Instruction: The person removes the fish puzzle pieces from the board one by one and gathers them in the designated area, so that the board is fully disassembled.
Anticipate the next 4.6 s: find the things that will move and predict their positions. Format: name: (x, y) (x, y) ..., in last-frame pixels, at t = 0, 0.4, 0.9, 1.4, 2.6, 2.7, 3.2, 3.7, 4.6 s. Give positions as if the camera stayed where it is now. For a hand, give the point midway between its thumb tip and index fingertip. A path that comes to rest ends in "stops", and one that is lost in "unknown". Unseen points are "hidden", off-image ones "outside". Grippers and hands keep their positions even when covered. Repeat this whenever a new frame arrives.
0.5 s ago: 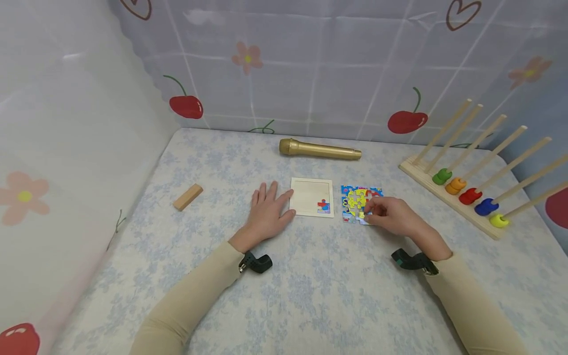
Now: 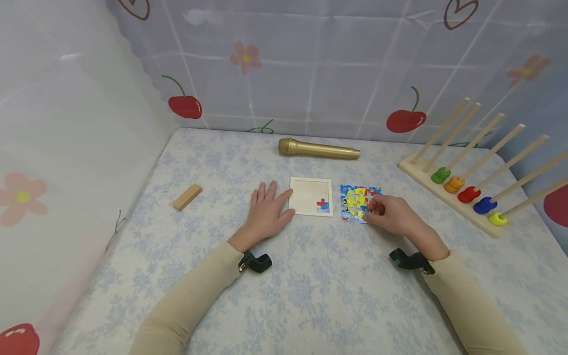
right hand: (370, 216) (370, 216) (370, 216) (371, 216) (357, 201) (349, 198) (325, 200) (322, 205) (322, 207)

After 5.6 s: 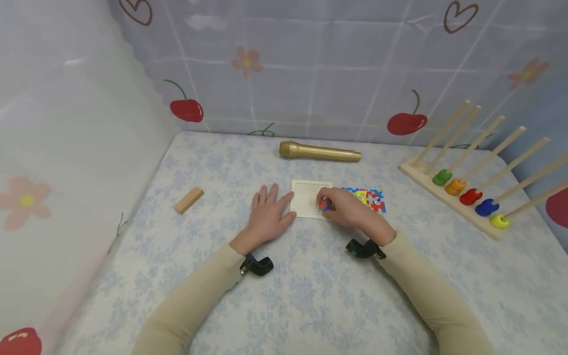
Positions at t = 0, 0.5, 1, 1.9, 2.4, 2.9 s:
red and blue corner puzzle piece: (326, 205) (325, 204) (325, 203) (378, 206) (382, 216) hidden
right hand: (324, 210) (324, 210) (325, 207) (376, 209) (383, 215) unknown

